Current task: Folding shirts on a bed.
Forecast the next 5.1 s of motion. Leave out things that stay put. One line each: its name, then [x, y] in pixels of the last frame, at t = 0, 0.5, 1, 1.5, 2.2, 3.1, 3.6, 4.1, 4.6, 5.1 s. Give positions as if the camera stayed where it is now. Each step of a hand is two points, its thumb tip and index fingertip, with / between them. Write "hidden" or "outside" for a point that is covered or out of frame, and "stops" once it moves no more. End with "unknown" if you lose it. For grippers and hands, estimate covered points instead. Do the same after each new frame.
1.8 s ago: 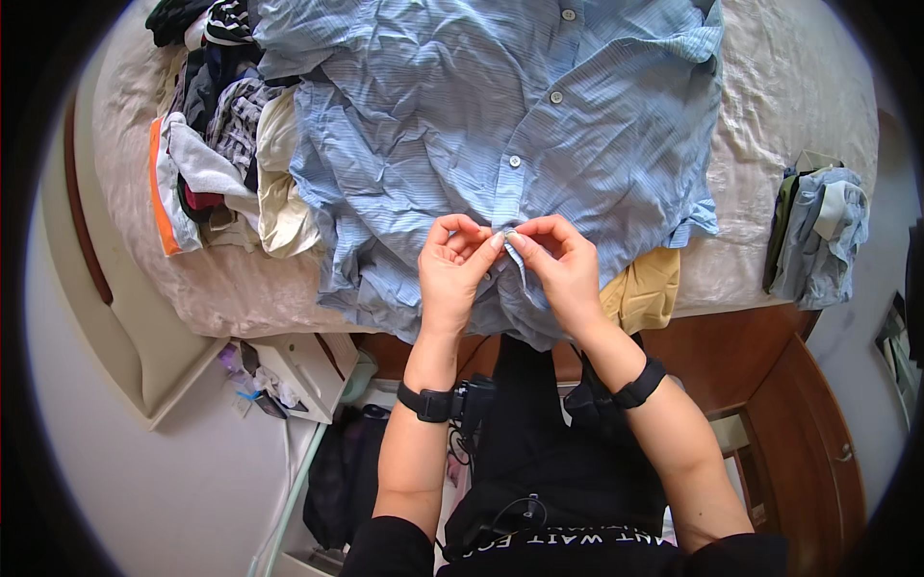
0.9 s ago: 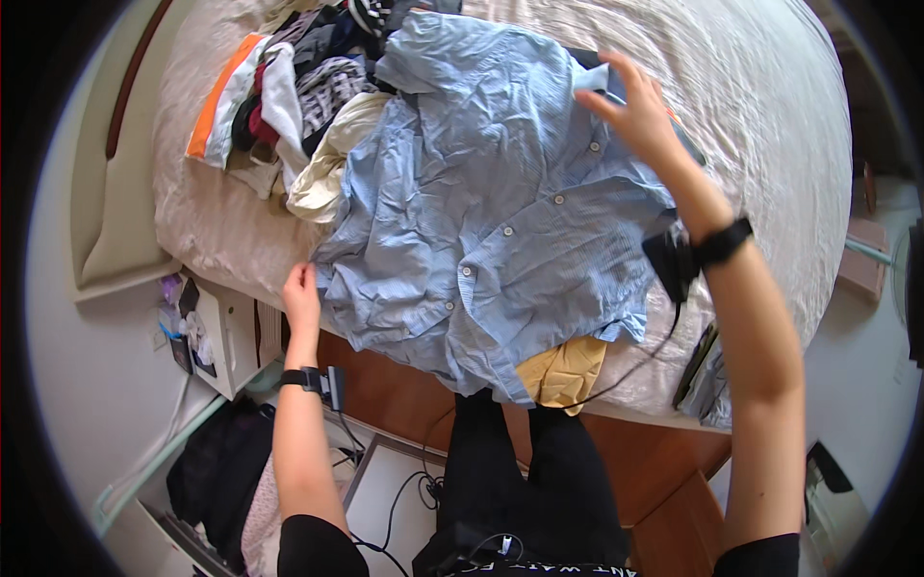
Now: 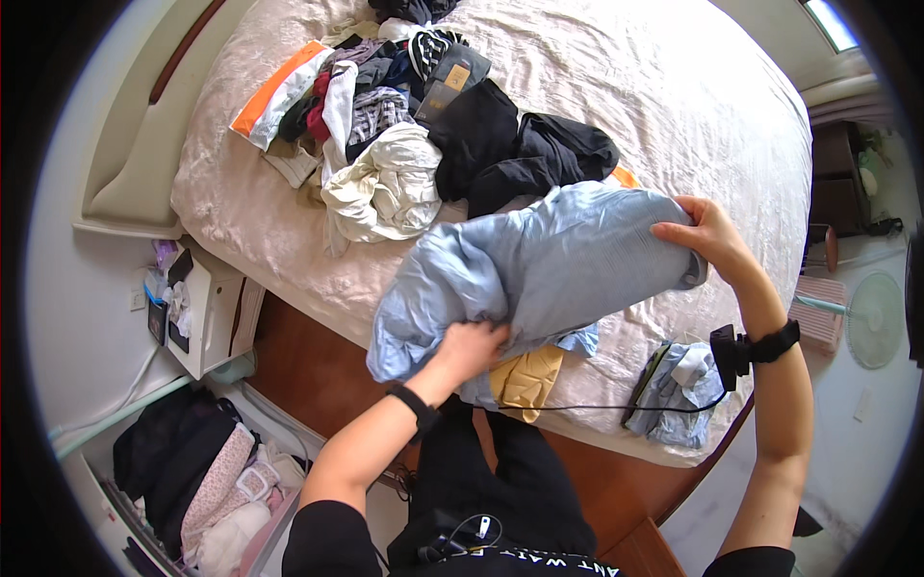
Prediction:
light blue striped button-up shirt: [527, 274] [466, 118] [402, 170] [435, 278] [454, 279] [581, 264] [518, 252] [514, 283] stops
left hand: [477, 339]/[481, 327] [134, 185]/[128, 159] [179, 338]/[178, 332] [320, 368]/[319, 356] [425, 277]/[432, 258] [615, 181]/[626, 161] [384, 340]/[369, 336] [331, 347]/[331, 344] [350, 355]/[350, 353] [333, 345]/[333, 344]
right hand: [662, 229]/[666, 221] [806, 24]/[785, 6] [791, 288]/[798, 297] [577, 377]/[576, 364] [534, 295]/[545, 275] [670, 286]/[690, 276] [577, 367]/[575, 363] [627, 392]/[624, 388] [605, 370]/[611, 377] [610, 400]/[607, 399]

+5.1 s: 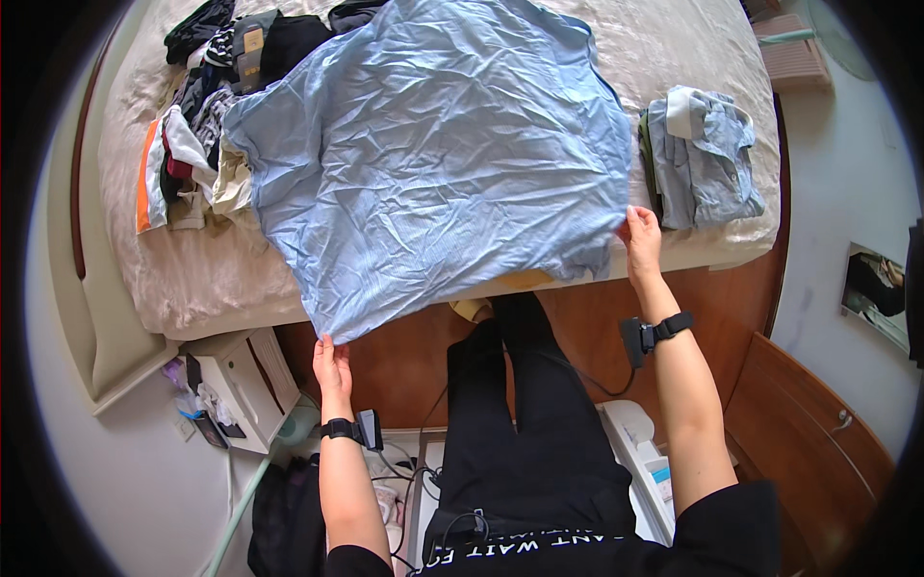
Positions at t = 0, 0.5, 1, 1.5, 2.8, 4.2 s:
light blue striped button-up shirt: [440, 159] [453, 156] [444, 166] [444, 170] [426, 136] [425, 146]
left hand: [326, 334]/[328, 332] [569, 274]/[556, 276] [498, 296]/[497, 296] [341, 319]/[343, 314] [419, 235]/[411, 197] [262, 255]/[265, 243]
right hand: [631, 209]/[629, 211] [621, 258]/[619, 259] [619, 261]/[617, 267] [648, 244]/[642, 244] [579, 130]/[571, 118] [624, 93]/[617, 83]

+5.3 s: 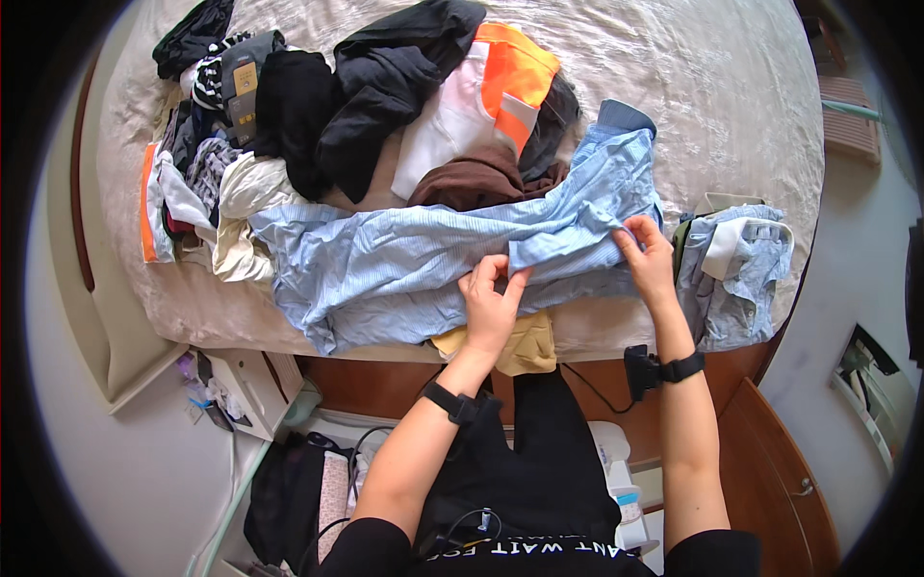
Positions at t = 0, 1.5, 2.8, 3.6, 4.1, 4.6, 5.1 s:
light blue striped button-up shirt: [469, 260] [425, 269] [478, 251] [520, 234] [539, 225] [574, 242] [508, 276]
left hand: [529, 277]/[514, 274] [301, 279]/[297, 274] [354, 295]/[336, 274] [498, 316]/[474, 243] [517, 244]/[499, 192] [621, 162]/[608, 129] [434, 178]/[481, 153]
right hand: [612, 237]/[620, 233] [481, 205]/[481, 183] [369, 281]/[354, 264] [490, 253]/[486, 241] [507, 295]/[527, 271] [618, 262]/[621, 252] [512, 355]/[528, 343]

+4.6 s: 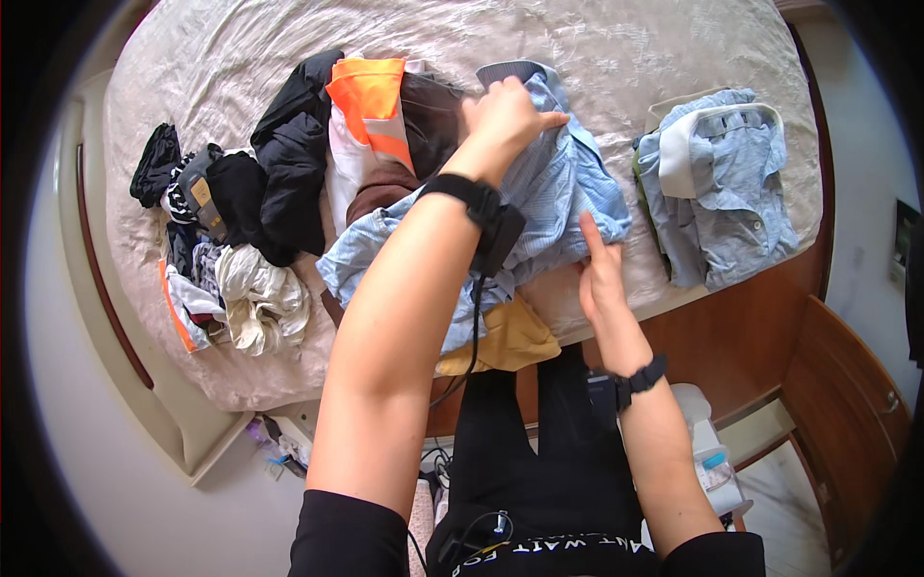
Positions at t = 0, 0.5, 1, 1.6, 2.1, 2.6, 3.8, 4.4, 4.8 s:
light blue striped button-up shirt: [527, 216] [421, 281] [398, 277] [388, 295] [703, 242] [723, 188] [757, 182] [759, 190] [755, 194]
left hand: [541, 116]/[516, 90] [320, 224]/[352, 185] [357, 317]/[363, 303] [363, 323]/[356, 312] [592, 183]/[609, 150] [751, 212]/[763, 178] [698, 145]/[685, 112] [751, 116]/[740, 127] [754, 123]/[748, 98]
right hand: [578, 220]/[591, 207] [473, 352]/[464, 338] [455, 293]/[474, 243] [408, 322]/[419, 279] [710, 323]/[733, 290] [738, 248]/[741, 240] [787, 214]/[791, 197] [793, 242]/[792, 230] [783, 240]/[788, 252]

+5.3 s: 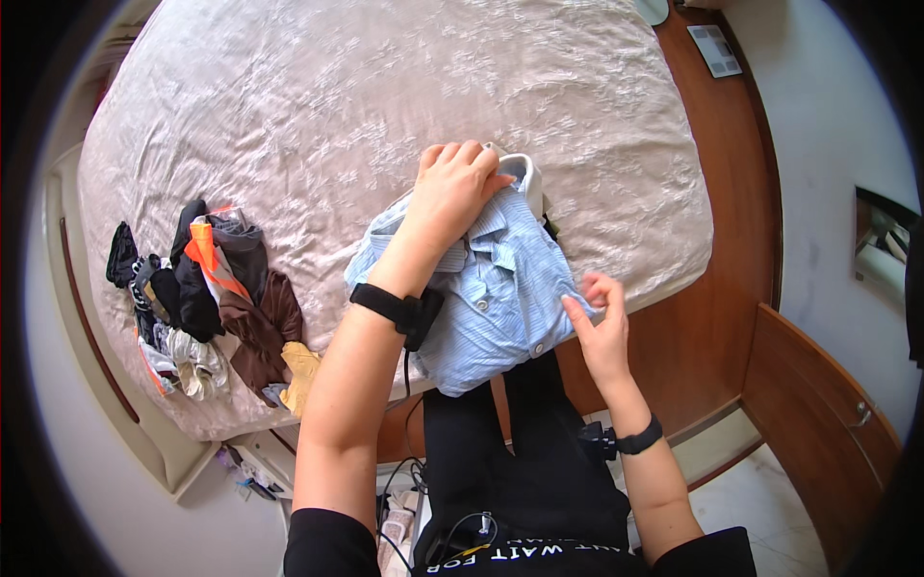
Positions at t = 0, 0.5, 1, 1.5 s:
light blue striped button-up shirt: [476, 281] [449, 279] [480, 265] [510, 242]
left hand: [505, 180]/[490, 167] [379, 299]/[362, 293] [408, 269]/[390, 273] [445, 250]/[432, 237]
right hand: [569, 301]/[586, 291] [443, 303]/[448, 237] [507, 232]/[570, 168] [559, 228]/[554, 213]

